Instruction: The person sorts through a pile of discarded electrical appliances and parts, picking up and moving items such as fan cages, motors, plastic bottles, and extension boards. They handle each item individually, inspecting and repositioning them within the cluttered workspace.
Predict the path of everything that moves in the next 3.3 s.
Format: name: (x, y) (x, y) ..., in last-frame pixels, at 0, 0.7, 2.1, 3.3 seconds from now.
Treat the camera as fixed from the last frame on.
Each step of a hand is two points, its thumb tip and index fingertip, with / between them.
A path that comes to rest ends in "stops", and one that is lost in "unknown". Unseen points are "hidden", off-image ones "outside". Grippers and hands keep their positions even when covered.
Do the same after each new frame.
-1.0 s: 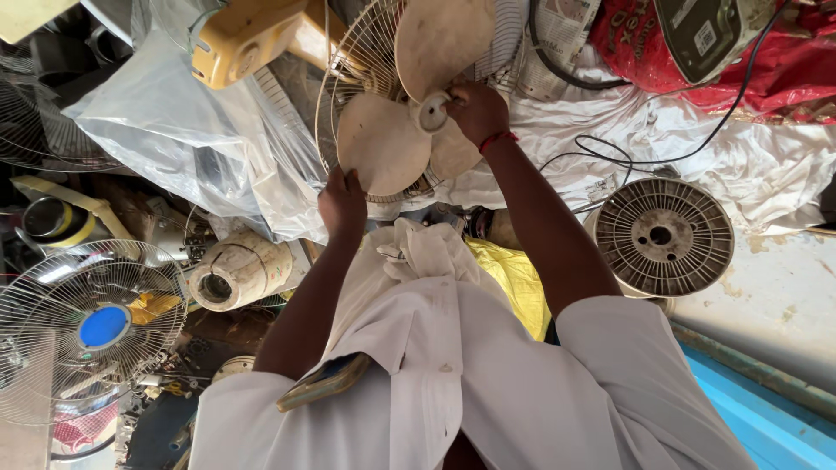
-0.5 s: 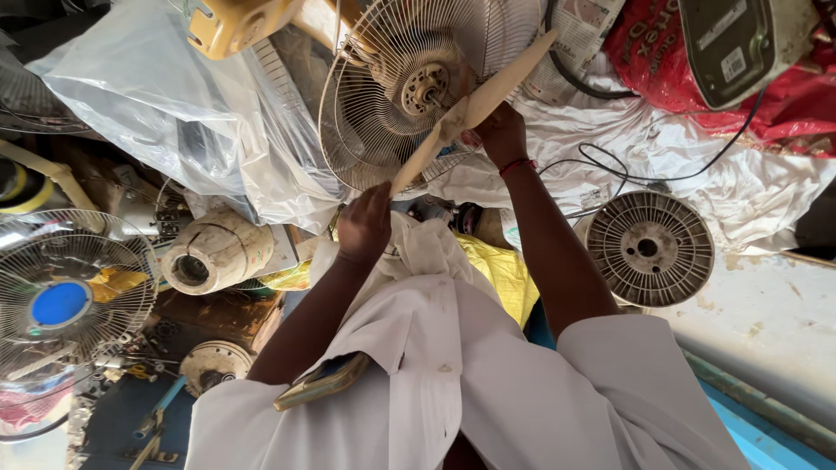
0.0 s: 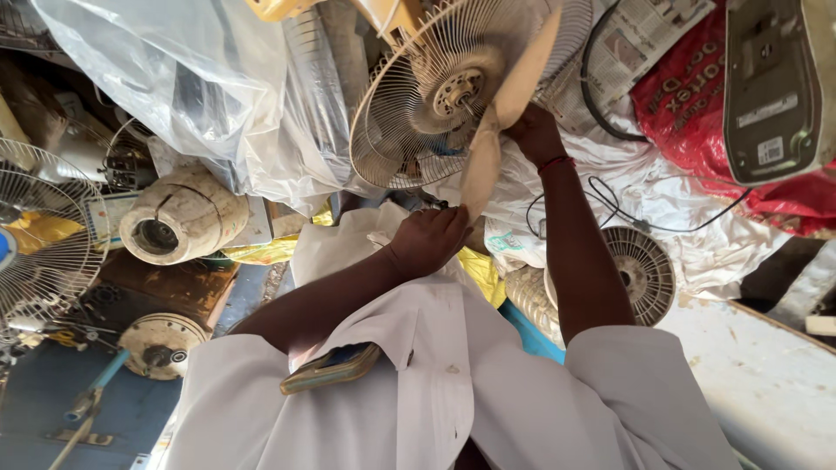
beige three-blade fan propeller: (494, 120) (505, 115) (456, 111) (454, 94)
left hand: (468, 234)/(464, 210) (440, 207)/(440, 183) (374, 167)/(365, 177) (305, 283)/(301, 283)
right hand: (500, 124)/(500, 110) (505, 126)/(509, 113) (469, 107)/(479, 101) (447, 91)/(450, 110)

